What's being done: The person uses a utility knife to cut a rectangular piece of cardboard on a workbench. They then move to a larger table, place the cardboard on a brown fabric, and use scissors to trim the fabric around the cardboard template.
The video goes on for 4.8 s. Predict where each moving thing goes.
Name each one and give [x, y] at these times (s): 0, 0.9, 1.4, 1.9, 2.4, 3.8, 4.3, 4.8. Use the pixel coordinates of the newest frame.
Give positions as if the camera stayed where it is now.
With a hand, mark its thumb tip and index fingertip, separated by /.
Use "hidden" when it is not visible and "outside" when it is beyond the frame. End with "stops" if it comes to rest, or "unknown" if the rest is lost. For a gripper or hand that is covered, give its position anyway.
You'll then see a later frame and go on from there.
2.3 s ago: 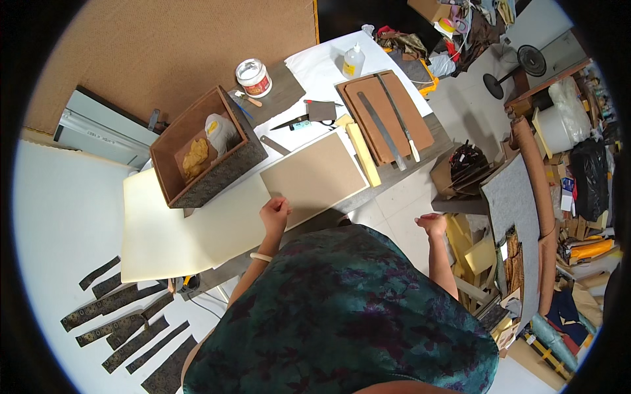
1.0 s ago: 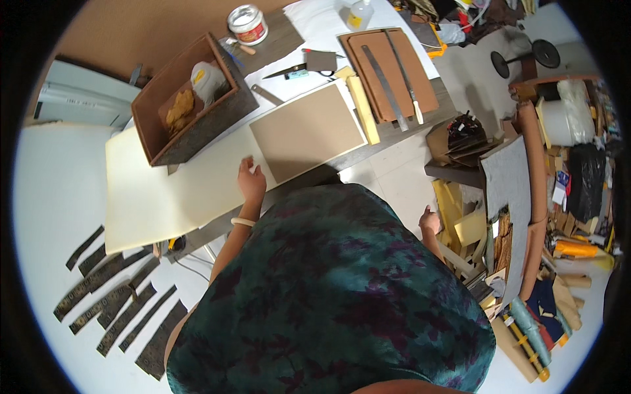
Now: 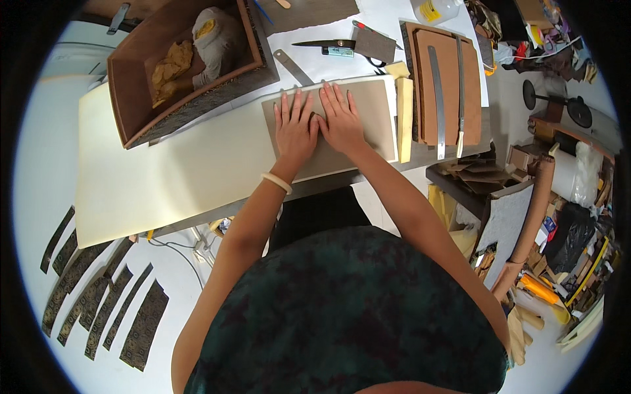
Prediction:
long knife with white handle: [461, 96] [461, 96] [461, 96] [460, 92] [413, 128] [466, 111] [438, 77] [436, 124]
thick yellow foam strip: [404, 119] [404, 119] [404, 119] [404, 119] [404, 119] [440, 119] [387, 86] [387, 86]
small yellow foam scrap: [396, 70] [396, 70] [396, 70] [396, 70] [396, 70] [386, 15] [256, 242] hidden
left hand: [317, 118]/[311, 95] [311, 148]/[295, 124] [329, 148]/[323, 124] [375, 131]/[375, 101] [380, 103]/[378, 86] [370, 19]/[367, 18] [258, 241]/[258, 240] [238, 235]/[231, 237]
right hand: [319, 118]/[324, 91] [364, 130]/[378, 109] [332, 142]/[344, 118] [454, 139]/[461, 141] [408, 184]/[404, 188] [431, 163]/[430, 162] [420, 133]/[417, 134] [418, 193]/[412, 191]

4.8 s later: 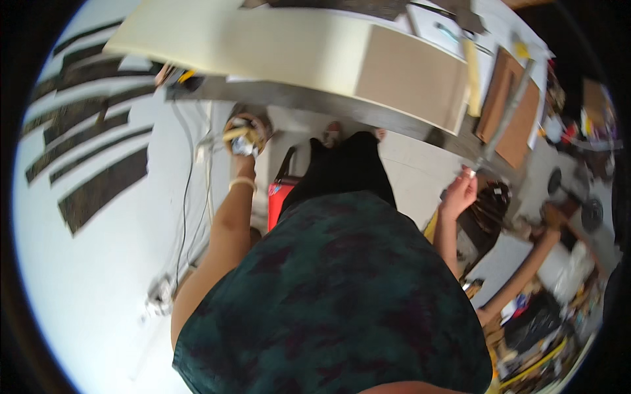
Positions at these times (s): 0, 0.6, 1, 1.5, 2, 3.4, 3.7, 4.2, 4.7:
long knife with white handle: [506, 116] [487, 168] [466, 139] [484, 121] [468, 110] [465, 105] [464, 105] [466, 109] [468, 104]
thick yellow foam strip: [472, 77] [472, 77] [472, 77] [491, 79] [485, 75] stops
left hand: [254, 151]/[245, 152] [356, 108]/[348, 116] [398, 96]/[404, 91] [443, 84]/[451, 78] [453, 95]/[459, 71] [438, 117]/[461, 71] stops
right hand: [467, 171]/[462, 168] [448, 202]/[442, 197] [435, 179]/[428, 174] [460, 154]/[456, 155] [448, 151]/[447, 150] [445, 150]/[447, 150] [441, 152]/[442, 153] [442, 153]/[442, 153] [443, 148]/[443, 148]

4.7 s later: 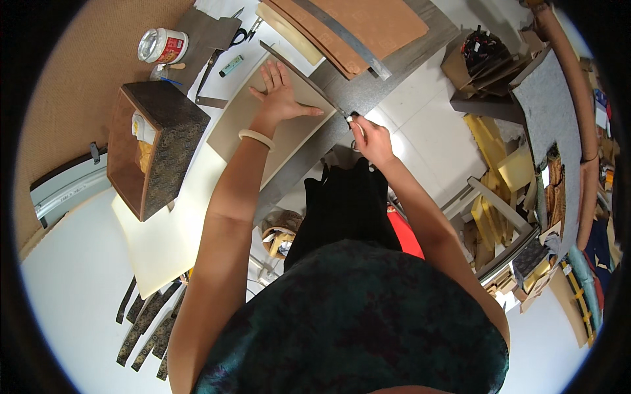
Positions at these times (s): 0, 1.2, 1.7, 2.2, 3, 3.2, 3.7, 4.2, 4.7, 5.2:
long knife with white handle: [307, 80] [313, 82] [314, 88] [309, 81] [316, 92] [306, 82] [314, 91] [308, 87] [307, 86] [335, 85]
left hand: [321, 117]/[277, 65] [316, 116]/[276, 65] [305, 108]/[269, 63] [315, 116]/[274, 70] [322, 119]/[277, 71] [323, 119]/[278, 71] [323, 120]/[279, 72] [322, 121]/[280, 72] [321, 120]/[279, 71] [272, 97]/[246, 84]
right hand: [354, 126]/[356, 124] [353, 129]/[354, 124] [350, 134]/[353, 133] [347, 128]/[349, 125] [358, 139]/[361, 136] [351, 131]/[354, 129] [356, 139]/[359, 136] [352, 137]/[356, 134] [351, 135]/[353, 131] [377, 141]/[377, 138]

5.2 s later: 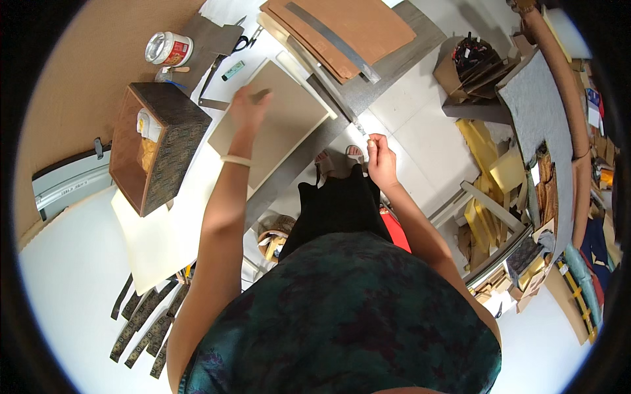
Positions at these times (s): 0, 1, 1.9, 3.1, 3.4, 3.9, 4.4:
long knife with white handle: [330, 89] [244, 172] stops
left hand: [271, 99]/[248, 87] [236, 163]/[222, 152] [236, 161]/[221, 149] [261, 161]/[245, 126] [262, 161]/[248, 117] unknown
right hand: [369, 141]/[369, 139] [284, 201]/[288, 198] [279, 204]/[284, 199] stops

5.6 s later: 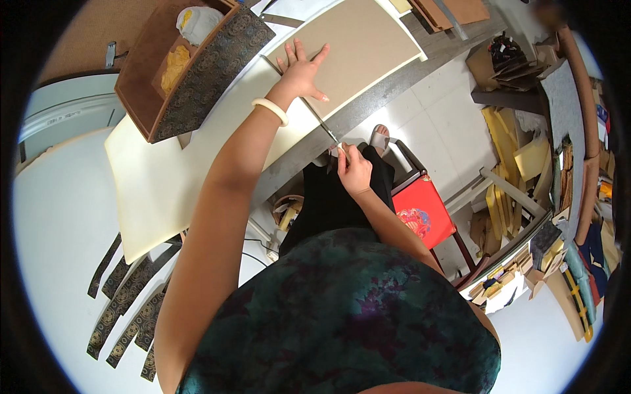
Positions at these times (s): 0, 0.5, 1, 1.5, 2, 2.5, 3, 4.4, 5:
tan cardboard panel with foam backing: [345, 54] [345, 54] [345, 54] [345, 54] [345, 54] [345, 54] [345, 54] [320, 76] [317, 93]
long knife with white handle: [304, 102] [303, 102] [304, 102] [301, 99] [302, 98] [301, 98] [375, 166] outside [283, 87]
thin cream foam offcut strip: [408, 32] [408, 32] [408, 32] [408, 32] [408, 32] [408, 32] [408, 32] outside [297, 170]
large cream foam sheet: [182, 172] [182, 172] [182, 172] [182, 172] [182, 172] [182, 172] [190, 177] [188, 189] [188, 189]
right hand: [338, 149]/[342, 144] [340, 148]/[343, 144] [340, 149]/[343, 146] [339, 147]/[342, 145] [342, 147]/[345, 145] [338, 144]/[342, 141] [396, 190]/[400, 184] [428, 40]/[429, 36] [345, 128]/[345, 126]

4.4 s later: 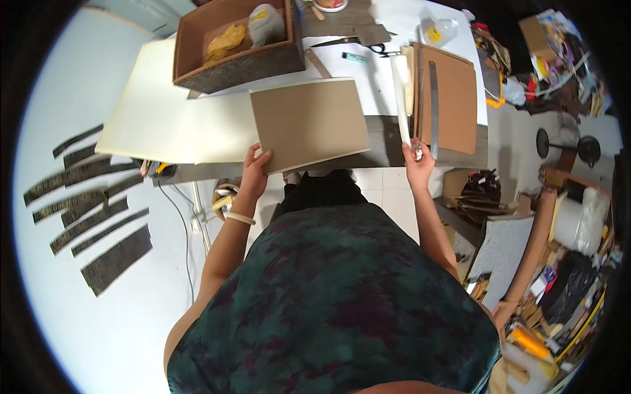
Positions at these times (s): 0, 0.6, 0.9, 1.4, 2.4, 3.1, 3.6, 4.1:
tan cardboard panel with foam backing: [309, 123] [298, 134] [300, 128] [321, 124] [321, 135] [338, 115] stops
long knife with white handle: [415, 98] [281, 114] [301, 101] [387, 85] [391, 43] [392, 78] [383, 38] [380, 107]
thin cream foam offcut strip: [400, 98] [245, 176] [235, 183] hidden hidden hidden hidden hidden
short steel ruler: [317, 63] [317, 63] [317, 63] [317, 63] [371, 63] [382, 63] stops
left hand: [270, 153]/[266, 144] [245, 196]/[248, 192] [261, 166]/[261, 163] [287, 144]/[282, 140] [284, 105]/[285, 98] [357, 107]/[348, 72] [353, 115]/[351, 75] [359, 139]/[363, 95]
right hand: [402, 144]/[406, 142] [299, 168]/[300, 166] [310, 151]/[312, 153] [381, 131]/[385, 134] [385, 84]/[398, 88] [392, 127]/[393, 125] [387, 83]/[391, 81] [386, 154]/[388, 154]

